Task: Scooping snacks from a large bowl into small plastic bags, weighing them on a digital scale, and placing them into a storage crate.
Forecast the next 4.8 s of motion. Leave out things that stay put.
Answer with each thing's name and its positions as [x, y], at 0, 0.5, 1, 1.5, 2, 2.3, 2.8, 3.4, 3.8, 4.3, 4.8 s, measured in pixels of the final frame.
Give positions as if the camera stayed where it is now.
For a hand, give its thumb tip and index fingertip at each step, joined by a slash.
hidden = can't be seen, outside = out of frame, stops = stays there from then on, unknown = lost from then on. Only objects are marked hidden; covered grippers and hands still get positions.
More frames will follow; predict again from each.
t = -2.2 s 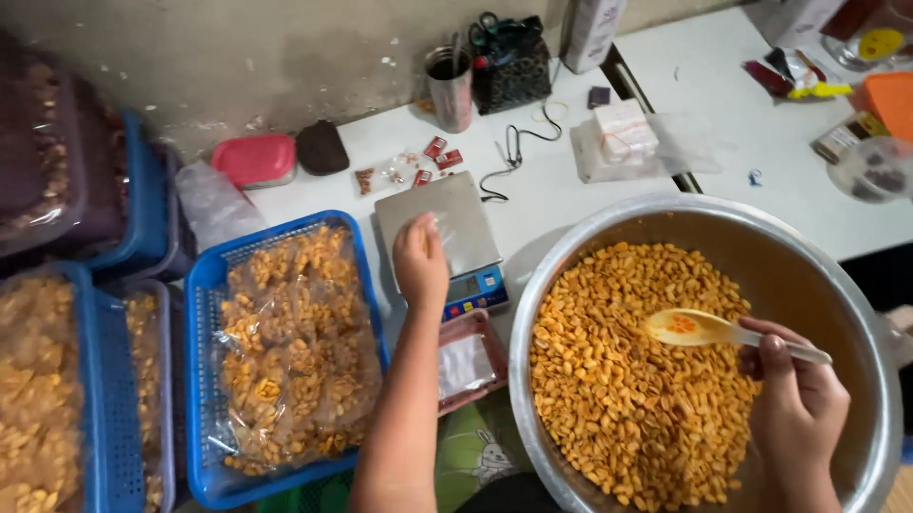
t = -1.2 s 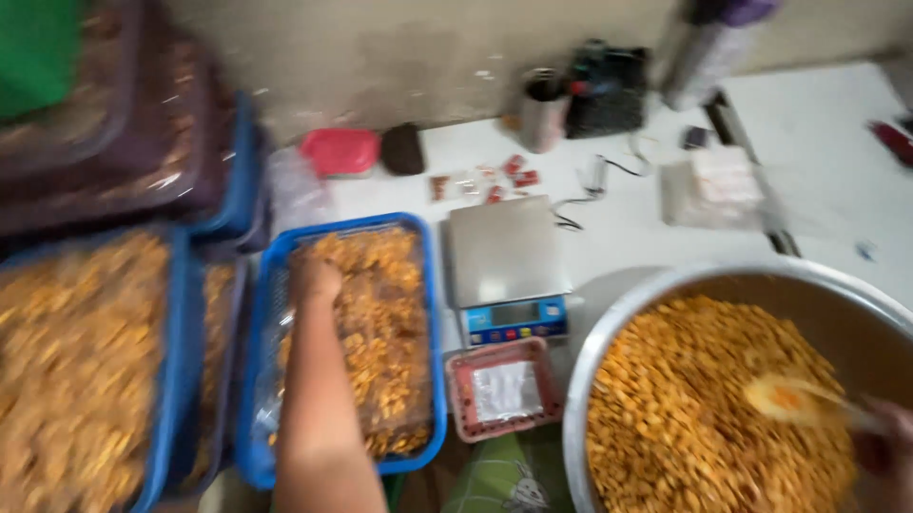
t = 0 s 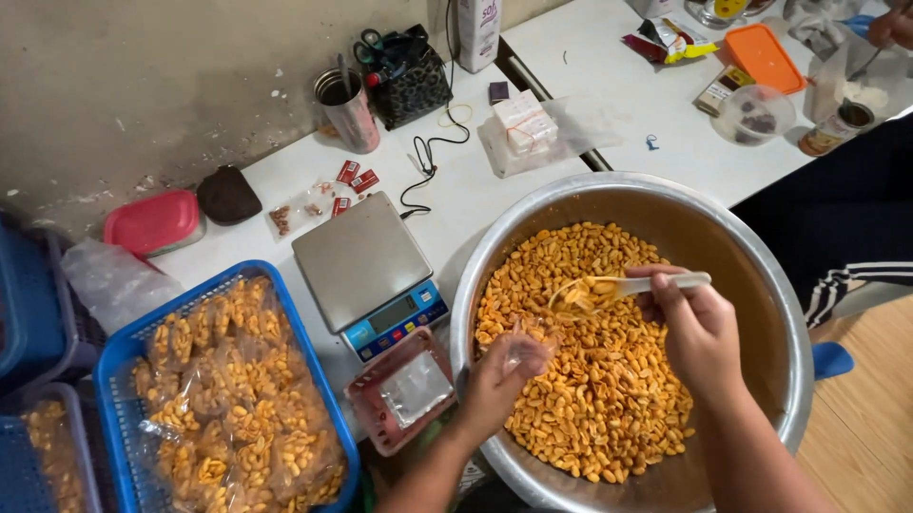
white plastic spoon: [616, 289] [630, 272] [596, 312] [573, 316] [599, 278] [592, 293] [620, 269] [622, 286] [610, 297] [626, 288] [590, 317]
small clear snack bag: [525, 351] [490, 301] [355, 281] [355, 281] [355, 281] [355, 281] [355, 281] [385, 294] [542, 356] [431, 306] [345, 279]
small clear snack bag: hidden hidden hidden [426, 377] [518, 366] [527, 355] [501, 316] [350, 252] [350, 252] [350, 252] [401, 253]
left hand: [537, 359]/[538, 352] [478, 298]/[490, 305] [414, 350]/[403, 320] [406, 377]/[408, 358] [533, 352]/[523, 346] [551, 358]/[539, 343] [484, 308]/[502, 312] [377, 297]/[378, 292] [553, 379]/[551, 327] [425, 304]/[431, 299] [399, 250]/[364, 221]
right hand: [656, 285]/[628, 282] [646, 276]/[637, 278] [617, 298]/[601, 304] [588, 303]/[570, 310] [626, 262]/[608, 265] [624, 294]/[604, 294] [660, 259]/[638, 258] [658, 276]/[636, 274] [647, 287]/[625, 282] [662, 277]/[644, 274] [615, 310]/[602, 310]

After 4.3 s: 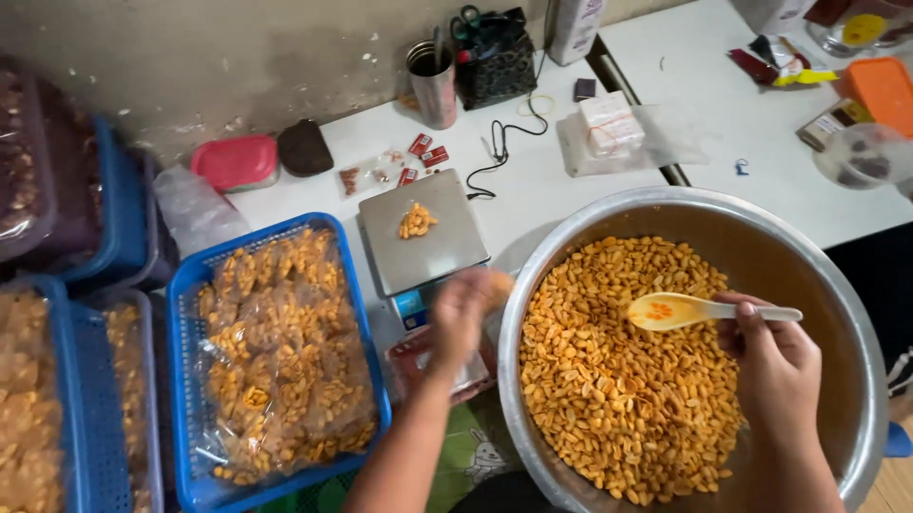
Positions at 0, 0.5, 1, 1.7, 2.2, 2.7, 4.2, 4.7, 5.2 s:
white plastic spoon: [696, 309] [645, 333] [643, 326] [722, 328] [731, 333] [738, 344] [745, 328] [660, 365] [683, 332]
small clear snack bag: [492, 288] [409, 247] [409, 247] [409, 247] [450, 266] [584, 377] hidden hidden hidden
small clear snack bag: [417, 221] [468, 231] [577, 348] [471, 228] [420, 221] [420, 221] hidden hidden hidden
small clear snack bag: hidden hidden hidden hidden hidden hidden hidden [464, 359] [555, 367]
left hand: [484, 285]/[490, 282] [467, 228]/[439, 193] [588, 369]/[595, 315] [471, 233]/[478, 233] [439, 268]/[438, 264] [568, 330]/[600, 343] [304, 265]/[304, 259] [455, 382]/[451, 372] [542, 343]/[552, 355]
right hand: [740, 305]/[719, 299] [674, 331]/[659, 328] [675, 324]/[658, 323] [776, 326]/[755, 318] [784, 331]/[761, 324] [793, 344]/[768, 334] [799, 327]/[776, 321] [695, 355]/[672, 358] [725, 323]/[698, 325]

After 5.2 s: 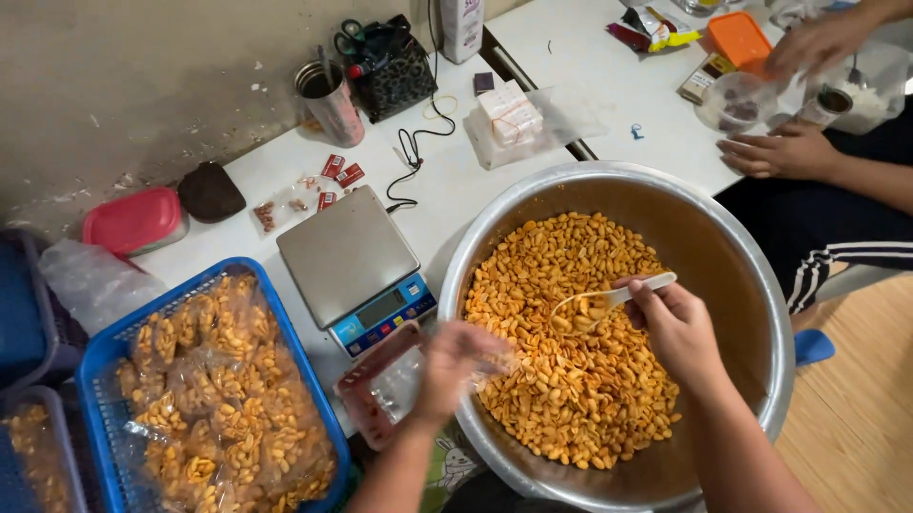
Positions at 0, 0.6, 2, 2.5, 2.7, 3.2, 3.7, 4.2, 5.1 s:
white plastic spoon: [605, 299] [629, 286] [615, 300] [617, 306] [610, 306] [574, 316] [640, 284] [635, 299] [603, 299]
small clear snack bag: [486, 363] [556, 344] [344, 287] [344, 287] [344, 287] [344, 287] [344, 287] [380, 298] [530, 366]
small clear snack bag: hidden hidden [416, 361] [369, 329] [425, 336] [539, 346] [425, 258] [348, 251] [348, 251]
left hand: [475, 341]/[486, 350] [573, 365]/[563, 332] [420, 379]/[401, 353] [373, 334]/[382, 316] [413, 323]/[442, 325] [556, 366]/[549, 349] [411, 258]/[425, 259] [371, 295]/[373, 290] [546, 387]/[543, 337]
right hand: [637, 283]/[617, 289] [668, 272]/[649, 268] [645, 289]/[626, 291] [648, 294]/[628, 295] [639, 294]/[617, 295] [612, 308]/[594, 304] [682, 272]/[661, 270] [672, 284]/[652, 285] [640, 286]/[619, 287]

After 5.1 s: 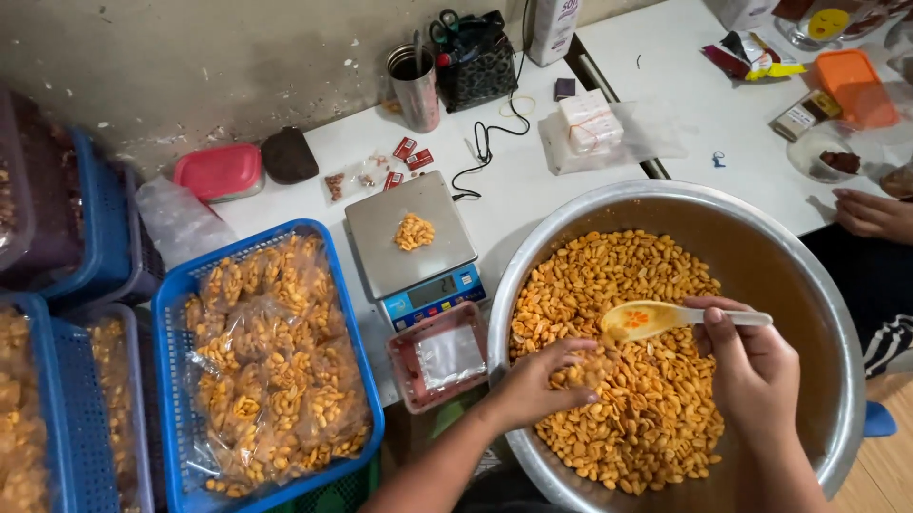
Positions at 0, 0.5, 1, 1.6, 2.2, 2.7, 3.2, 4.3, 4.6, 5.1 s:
white plastic spoon: [671, 318] [712, 328] [722, 336] [728, 348] [734, 349] [701, 352] [691, 336] [654, 343] [680, 339] [691, 339]
small clear snack bag: [582, 370] [436, 283] [398, 248] [398, 248] [398, 248] [413, 248] [596, 364] [388, 253] stops
small clear snack bag: [414, 231] [414, 231] [485, 259] [590, 376] [590, 402] [387, 219] [393, 224] [455, 244] [548, 312] [585, 391]
left hand: [595, 395]/[597, 346] [445, 279]/[454, 269] [476, 254]/[467, 244] [581, 363]/[601, 335] [581, 357]/[609, 370] [431, 250]/[424, 231] [602, 384]/[614, 351] [441, 232]/[421, 207] [542, 322]/[547, 313] [582, 382]/[587, 372]
right hand: [715, 311]/[690, 309] [759, 321]/[738, 315] [771, 328]/[750, 322] [779, 341]/[753, 335] [782, 345]/[759, 337] [735, 348]/[715, 343] [732, 344]/[712, 332] [684, 342]/[667, 337] [717, 340]/[698, 334] [738, 342]/[720, 332]

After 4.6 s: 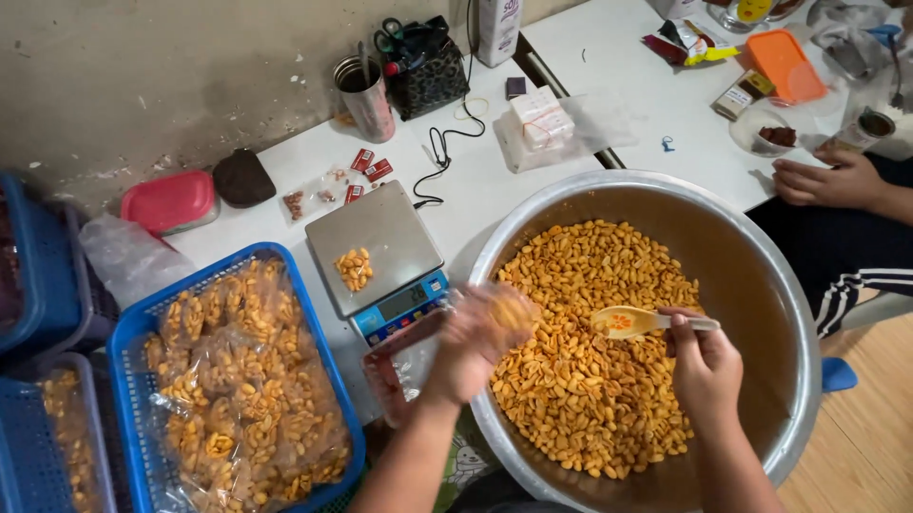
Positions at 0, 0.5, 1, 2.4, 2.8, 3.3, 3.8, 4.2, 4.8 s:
white plastic spoon: [645, 322] [653, 322] [667, 323] [633, 338] [632, 329] [635, 316] [694, 300] [655, 344] [634, 324]
small clear snack bag: [504, 313] [555, 385] hidden hidden hidden hidden hidden hidden hidden
small clear snack bag: hidden hidden hidden [433, 357] [456, 333] [555, 365] [518, 334] [367, 276] [367, 276]
left hand: [504, 323]/[509, 313] [555, 375]/[559, 365] [360, 272]/[351, 248] [410, 356]/[422, 364] [447, 321]/[470, 319] [576, 373]/[571, 362] [508, 325]/[522, 317] [431, 311]/[426, 291] [405, 334]/[424, 339]
right hand: [678, 319]/[661, 315] [695, 320]/[678, 312] [709, 315]/[693, 307] [664, 333]/[645, 330] [668, 322]/[643, 321] [672, 318]/[653, 318] [741, 293]/[719, 289] [676, 338]/[656, 337] [667, 316]/[644, 315]

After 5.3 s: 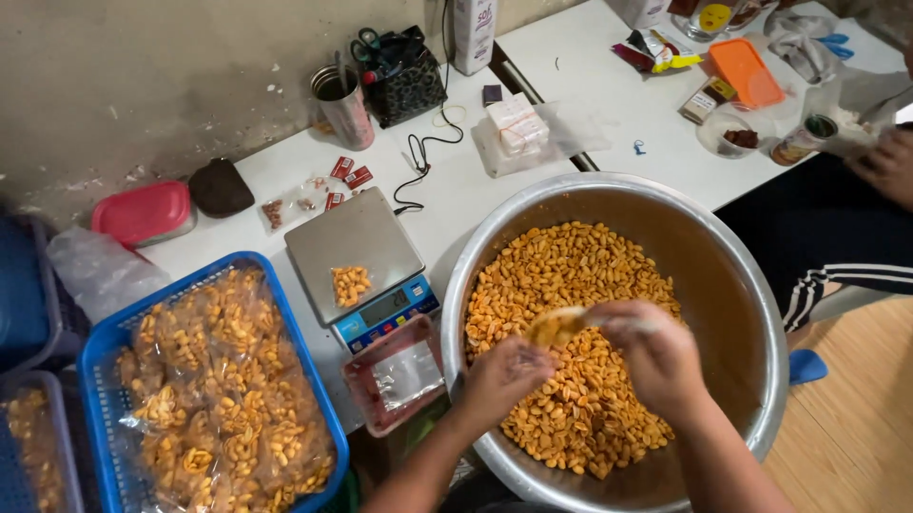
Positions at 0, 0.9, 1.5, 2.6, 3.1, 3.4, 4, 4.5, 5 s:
white plastic spoon: [581, 319] [654, 311] [659, 317] [674, 318] [645, 323] [626, 326] [585, 334] [618, 313] [586, 321]
small clear snack bag: [349, 284] [359, 279] [483, 341] hidden hidden hidden hidden hidden hidden
small clear snack bag: [531, 356] [339, 243] [334, 253] [338, 262] hidden hidden hidden hidden hidden
small clear snack bag: hidden hidden hidden hidden hidden hidden [416, 367] [458, 340] [549, 355]
left hand: [552, 368]/[550, 358] [387, 270]/[353, 256] [471, 329]/[470, 307] [335, 264]/[337, 246] [183, 325]/[172, 329] [389, 361]/[388, 354] [409, 383]/[404, 358] [451, 334]/[467, 331] [573, 381]/[561, 361]
right hand: [620, 321]/[597, 323] [694, 304]/[677, 298] [698, 308]/[682, 303] [707, 312]/[694, 306] unknown

